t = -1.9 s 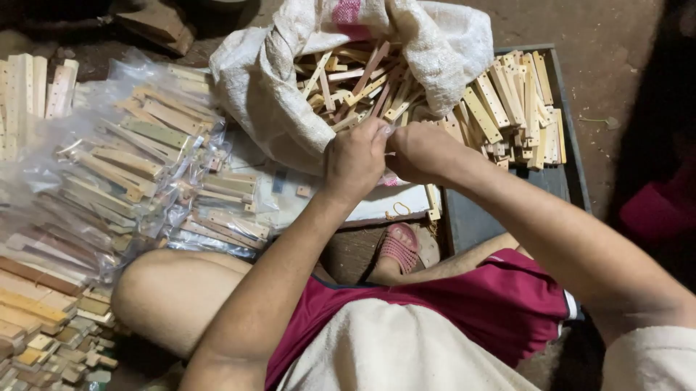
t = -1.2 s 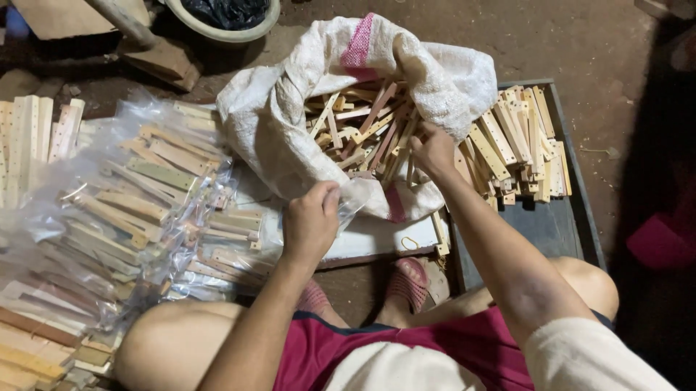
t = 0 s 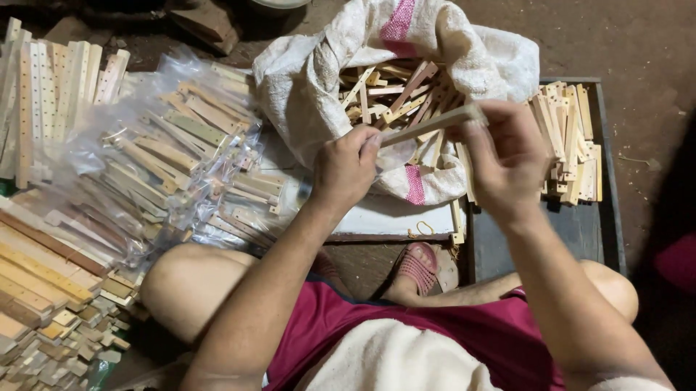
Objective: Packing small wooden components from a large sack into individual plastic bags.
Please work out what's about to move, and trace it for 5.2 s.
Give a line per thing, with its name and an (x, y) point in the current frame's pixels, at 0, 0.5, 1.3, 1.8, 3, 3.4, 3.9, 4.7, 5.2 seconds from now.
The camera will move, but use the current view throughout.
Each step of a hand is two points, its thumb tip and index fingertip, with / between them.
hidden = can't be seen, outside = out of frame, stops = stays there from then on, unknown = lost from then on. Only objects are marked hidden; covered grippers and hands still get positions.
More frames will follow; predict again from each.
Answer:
clear plastic bag: (353, 165) (374, 159) (361, 160) (362, 162) (370, 165) (360, 164) (387, 151) (380, 147) (370, 86)
thin wooden stick with block end: (426, 126) (381, 157) hidden hidden hidden hidden hidden hidden hidden
thin wooden stick with block end: hidden hidden (454, 116) (442, 139) (430, 133) (449, 127) (408, 155) hidden hidden
left hand: (377, 140)/(382, 138) (381, 136)/(387, 135) (356, 144)/(361, 143) (358, 147)/(363, 146) (364, 154)/(369, 152) (361, 150)/(364, 148) (380, 139)/(383, 146) (380, 123)/(386, 121) (399, 143)/(397, 119)
right hand: (465, 119)/(468, 107) (380, 162)/(375, 155) (452, 119)/(446, 124) (427, 152)/(434, 154) (406, 174)/(408, 171) (460, 167)/(465, 168) (437, 158)/(433, 149) (383, 143)/(392, 139) (408, 24)/outside

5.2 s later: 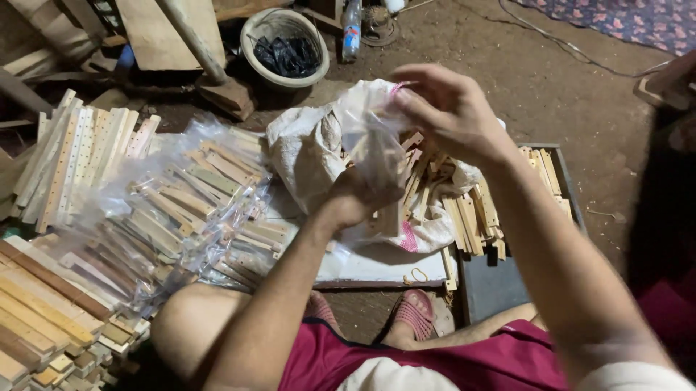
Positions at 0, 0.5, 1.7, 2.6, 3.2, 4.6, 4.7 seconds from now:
clear plastic bag: (373, 147) (357, 162) (335, 190) (343, 193) (338, 194) (341, 156) (343, 154)
thin wooden stick with block end: hidden (367, 175) (349, 203) (348, 203) (343, 204) hidden hidden
left hand: (397, 194)/(395, 174) (350, 134)/(353, 116) (321, 137)/(288, 79) (338, 167)/(331, 159) (335, 141)/(327, 135) (346, 129)/(347, 126) (341, 117)/(342, 116)
right hand: (402, 103)/(391, 77) (372, 213)/(373, 210) (378, 233)/(367, 223) (369, 237)/(366, 230) (369, 239)/(367, 229) (367, 133)/(363, 125) (372, 124)/(369, 114)

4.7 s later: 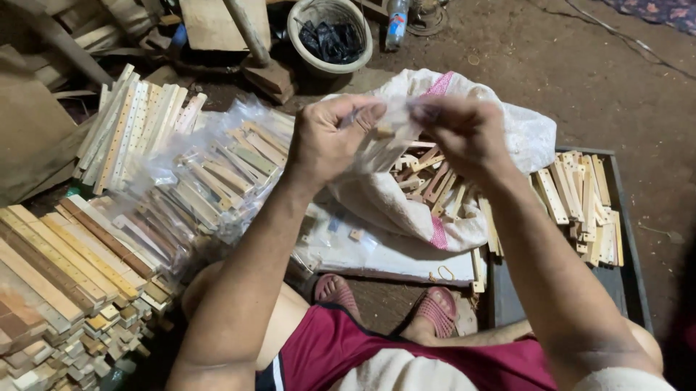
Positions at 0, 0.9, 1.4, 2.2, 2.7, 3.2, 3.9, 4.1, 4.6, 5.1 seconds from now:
clear plastic bag: (383, 143) (294, 181) (161, 181) (197, 186) stops
clear plastic bag: hidden hidden hidden hidden (371, 242) (377, 247) (375, 239) (374, 239) (392, 219) (417, 193)
thin wooden stick with block end: hidden (298, 192) (145, 185) (188, 195) stops
left hand: (386, 106)/(387, 105) (307, 183)/(300, 190) (174, 187)/(156, 192) (324, 176)/(340, 183) (339, 207)/(338, 211) (371, 231)/(361, 242) (368, 189)/(378, 202) (388, 193)/(388, 182) (394, 205)/(399, 197) (396, 200)/(378, 199)
right hand: (415, 116)/(412, 106) (315, 213)/(319, 198) (183, 210)/(179, 194) (348, 222)/(349, 201) (373, 239)/(386, 247) (406, 226)/(400, 236) (368, 292)/(370, 283) (372, 306)/(383, 297) (456, 179)/(449, 174) (448, 184)/(464, 183)

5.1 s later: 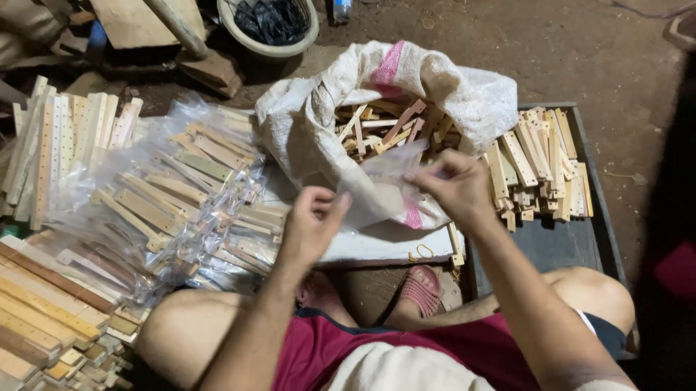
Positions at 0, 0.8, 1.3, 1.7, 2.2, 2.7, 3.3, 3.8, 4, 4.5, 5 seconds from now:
clear plastic bag: (375, 187) (433, 210) (428, 205) (420, 204) (441, 178) (453, 184) (451, 187) (447, 180) (451, 175) (465, 170) (461, 158)
flat wooden slat with holes: hidden hidden hidden (498, 174) (513, 157) (500, 195) hidden hidden hidden hidden hidden
flat wooden slat with holes: hidden hidden hidden hidden hidden hidden hidden (489, 197) (541, 176) (467, 181) hidden
left hand: (351, 201)/(335, 198) (418, 202)/(420, 204) (422, 199)/(420, 197) (420, 173)/(419, 172) (445, 161)/(446, 158) (450, 160)/(451, 162) (445, 151)/(448, 153) (446, 150)/(447, 147) (450, 141)/(449, 142) (468, 153)/(466, 153) (401, 117)/(365, 105)
right hand: (403, 178)/(420, 176) (461, 190)/(460, 196) (445, 188)/(445, 199) (496, 190)/(505, 199) (574, 191)/(567, 195) (553, 211)/(559, 207) (509, 161)/(509, 176) (500, 215)/(502, 221) (593, 199)/(586, 198) (467, 191)/(473, 195) (481, 138)/(466, 132)

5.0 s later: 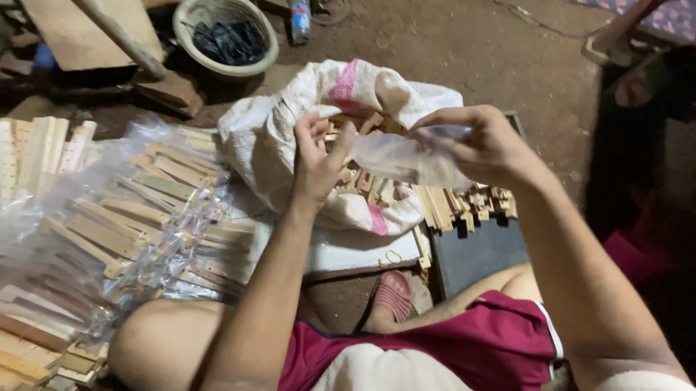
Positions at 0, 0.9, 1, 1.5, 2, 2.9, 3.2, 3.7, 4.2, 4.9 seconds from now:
clear plastic bag: (411, 159) (337, 212) (332, 219) (315, 233) (312, 212) (318, 224) (313, 238) (316, 227) (324, 221) (333, 216)
thin wooden stick with block end: hidden hidden hidden hidden hidden (403, 200) (356, 203) (324, 212) (324, 218) (334, 213)
left hand: (354, 125)/(320, 115) (334, 208)/(317, 197) (326, 226)/(303, 196) (302, 220)/(301, 217) (310, 212)/(310, 206) (315, 209)/(315, 212) (305, 213)/(308, 214) (312, 210)/(314, 209) (314, 212)/(316, 210) (324, 208)/(326, 207)
right hand: (426, 139)/(412, 135) (341, 195)/(346, 207) (328, 200)/(334, 209) (319, 220)/(318, 216) (392, 147)/(405, 158) (457, 197)/(459, 191) (400, 188)/(398, 187) (334, 213)/(336, 209) (353, 187)/(356, 192) (419, 191)/(418, 194)

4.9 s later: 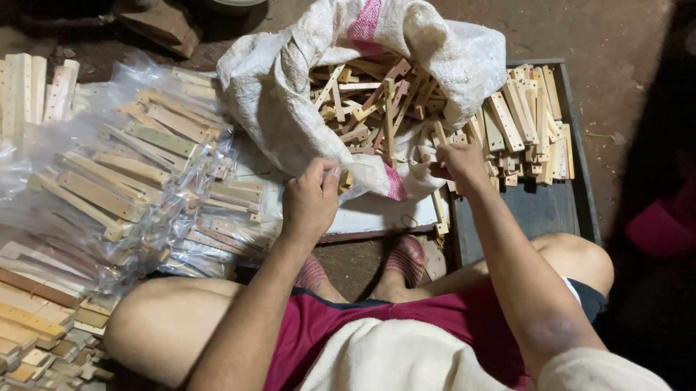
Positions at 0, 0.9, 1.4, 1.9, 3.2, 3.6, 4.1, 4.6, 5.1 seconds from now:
clear plastic bag: (346, 182) (345, 192) (334, 186) (341, 97) (276, 142) (295, 147) (275, 116) (195, 160) (76, 167)
flat wooden slat with holes: hidden hidden hidden hidden (324, 170) (317, 170) (310, 154) (234, 169) (93, 162)
thin wooden stick with block end: (444, 147) (360, 205) hidden hidden (298, 153) (302, 161) (283, 137) (207, 169) hidden
left hand: (336, 172)/(338, 171) (338, 179)/(339, 181) (329, 176)/(332, 176) (299, 87)/(311, 86) (242, 37)/(247, 32) (273, 83)/(289, 83) (224, 25)/(244, 26) (225, 174)/(225, 170) (103, 177)/(81, 173)
right hand: (438, 155)/(437, 157) (384, 205)/(372, 199) (335, 188)/(338, 188) (313, 187)/(315, 144) (322, 213)/(321, 201) (348, 25)/(347, 62) (300, 196)/(298, 150) (235, 210)/(242, 202) (129, 190)/(134, 186)

